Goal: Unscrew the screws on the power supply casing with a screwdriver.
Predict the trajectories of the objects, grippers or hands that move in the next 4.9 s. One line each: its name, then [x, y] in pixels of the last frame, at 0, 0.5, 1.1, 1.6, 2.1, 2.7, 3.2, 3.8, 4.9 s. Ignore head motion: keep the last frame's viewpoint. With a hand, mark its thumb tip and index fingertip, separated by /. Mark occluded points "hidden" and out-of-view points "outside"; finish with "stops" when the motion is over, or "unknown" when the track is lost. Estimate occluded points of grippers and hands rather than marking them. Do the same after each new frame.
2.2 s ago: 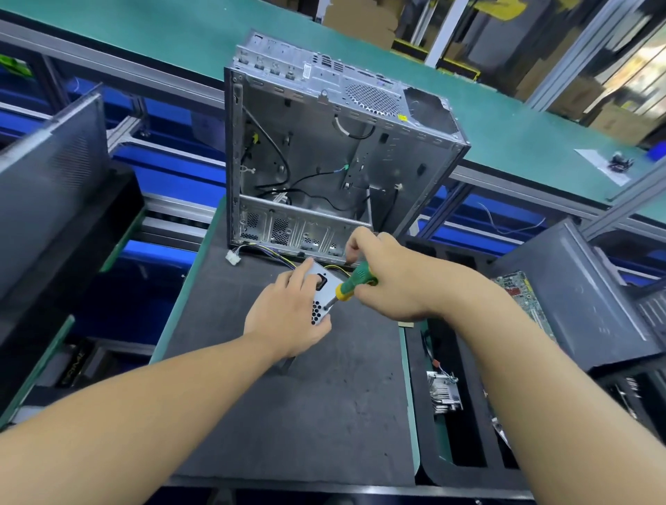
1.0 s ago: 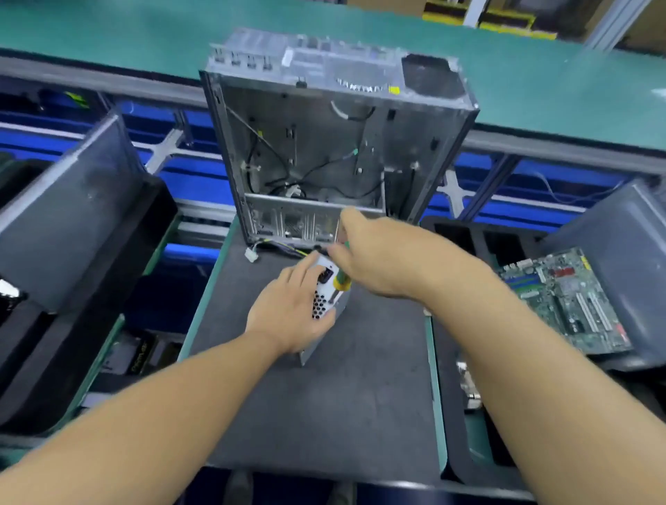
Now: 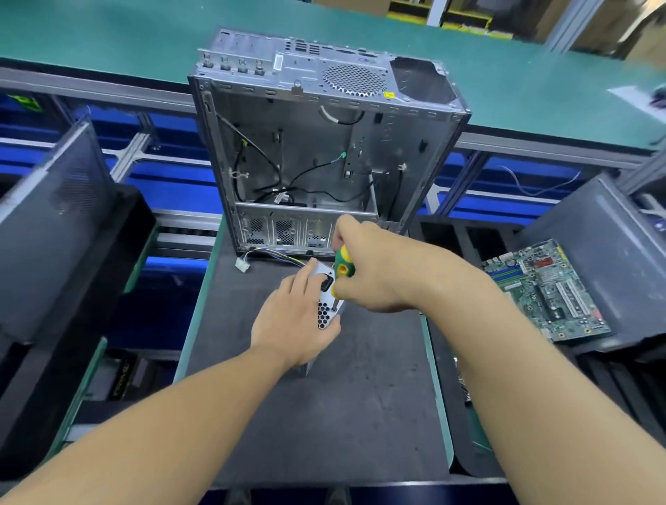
green and yellow screwdriver: [342, 273] [341, 265] [344, 280] [345, 292] [344, 270] [348, 285] [339, 279] [340, 258] [606, 361]
silver power supply unit: [322, 312] [322, 318] [324, 316] [325, 321] [325, 321] [327, 319] [320, 315] [313, 319] [356, 327]
left hand: [334, 315]/[323, 277] [336, 315]/[319, 284] [336, 314]/[323, 277] [329, 306]/[324, 310] [331, 308]/[329, 304] [333, 309]/[332, 304] [334, 316]/[329, 304] [333, 310]/[332, 310] [502, 388]/[495, 400]
right hand: [331, 274]/[345, 255] [318, 250]/[358, 244] [334, 233]/[352, 232] [342, 262]/[345, 249] [348, 271]/[346, 242] [341, 241]/[347, 240] [337, 251]/[343, 246] [325, 253]/[339, 239] [628, 325]/[626, 320]

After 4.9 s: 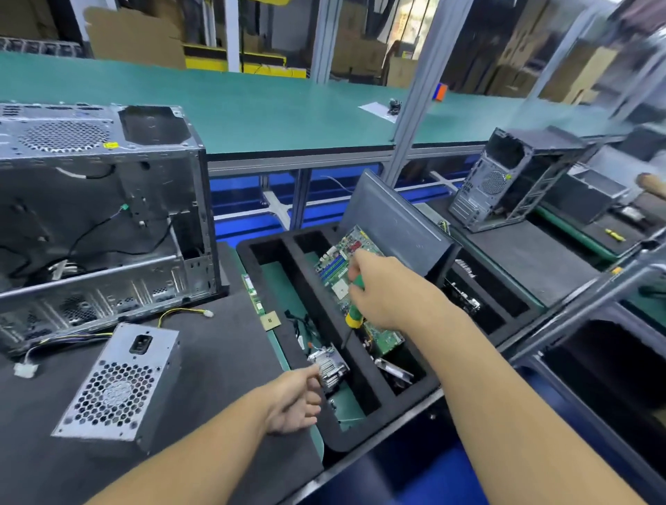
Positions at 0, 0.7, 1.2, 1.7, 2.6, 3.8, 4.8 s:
green and yellow screwdriver: [355, 313] [136, 333] [133, 342] [132, 318] [125, 319] [110, 317] [105, 318]
silver power supply unit: [123, 387] [65, 415] [71, 423] [72, 441] [78, 408] [70, 408] [70, 409]
left hand: [328, 366]/[327, 380] [92, 458]/[153, 357] [106, 389]/[164, 358] [101, 451]/[111, 368] [136, 344]/[134, 341] [126, 345]/[128, 328] [148, 345]/[128, 357]
right hand: [356, 281]/[357, 278] [125, 297]/[128, 288] [123, 308]/[120, 298] [117, 281]/[122, 271] [120, 296]/[121, 290] [78, 286]/[123, 272] [88, 291]/[99, 275]

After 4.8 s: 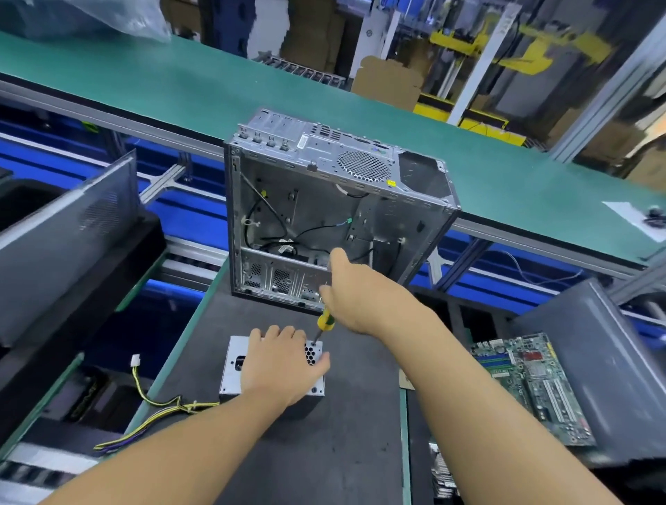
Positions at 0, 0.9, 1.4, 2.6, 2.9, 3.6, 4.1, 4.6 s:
left hand: [325, 349]/[302, 344] [323, 353]/[301, 349] [326, 350]/[301, 342] [324, 349]/[300, 342] [323, 349]/[299, 342] [324, 349]/[300, 339] [319, 343]/[311, 336] [315, 335]/[310, 339]
right hand: [327, 292]/[339, 283] [325, 302]/[329, 288] [324, 295]/[340, 284] [331, 285]/[342, 267] [324, 293]/[344, 280] [338, 303]/[326, 288] [325, 293]/[335, 282] [325, 301]/[333, 298]

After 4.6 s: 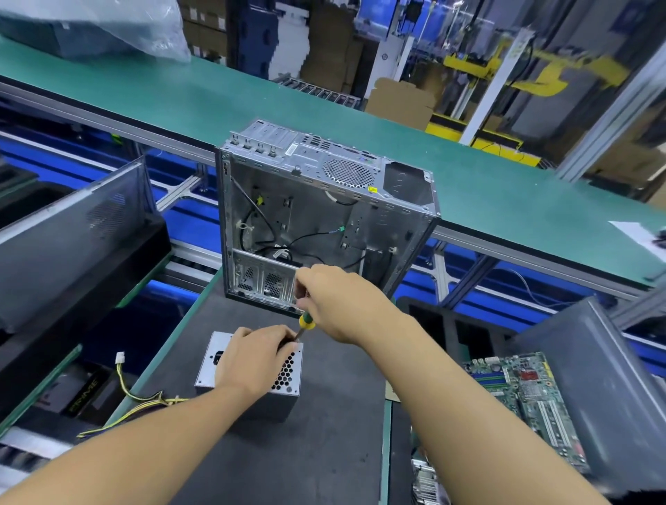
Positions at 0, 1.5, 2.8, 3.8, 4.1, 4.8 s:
green and yellow screwdriver: [308, 319] [292, 312] [328, 323] [311, 310] [296, 316] [299, 310]
left hand: [295, 336]/[291, 340] [292, 340]/[295, 338] [295, 340]/[292, 343] [300, 340]/[296, 337] [297, 339]/[295, 336] [307, 355]/[287, 342]
right hand: [299, 299]/[307, 296] [299, 298]/[294, 282] [333, 300]/[332, 296] [314, 288]/[321, 287] [298, 289]/[308, 285] [293, 276]/[310, 274]

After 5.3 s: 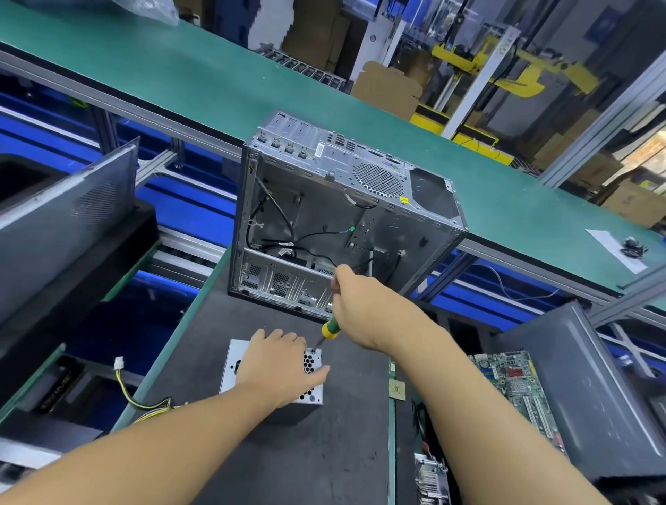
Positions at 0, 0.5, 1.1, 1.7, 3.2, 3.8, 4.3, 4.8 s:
green and yellow screwdriver: [332, 327] [329, 317] [330, 323] [352, 323] [360, 351] [355, 334] [339, 325] [334, 326]
silver power supply unit: [273, 378] [273, 377] [271, 377] [273, 380] [274, 379] [264, 369] [257, 376] [259, 372]
left hand: [327, 364]/[299, 347] [327, 362]/[303, 344] [315, 339]/[311, 338] [314, 344]/[312, 345] [321, 360]/[304, 352] [308, 371]/[309, 323] [309, 356]/[307, 351] [310, 371]/[311, 333]
right hand: [333, 301]/[340, 294] [332, 317]/[330, 297] [325, 302]/[332, 298] [348, 301]/[354, 293] [363, 330]/[365, 320] [355, 303]/[365, 302] [340, 301]/[348, 301] [326, 290]/[363, 298]

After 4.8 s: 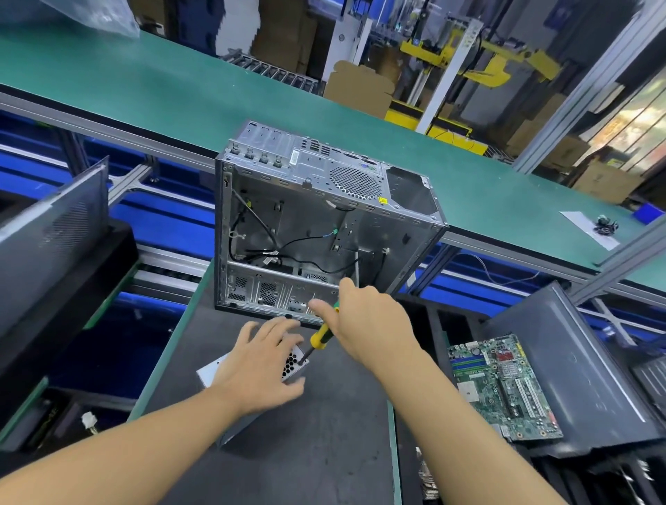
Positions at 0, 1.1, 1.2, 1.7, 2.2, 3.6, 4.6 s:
left hand: [305, 379]/[303, 341] [302, 367]/[292, 321] [302, 367]/[289, 319] [301, 367]/[293, 322] [302, 366]/[292, 321] [300, 366]/[291, 325] [303, 365]/[290, 329]
right hand: [313, 298]/[350, 302] [320, 318]/[317, 304] [312, 313]/[323, 301] [307, 303]/[335, 301] [309, 306]/[317, 306] [309, 299]/[319, 303] [321, 315]/[323, 299]

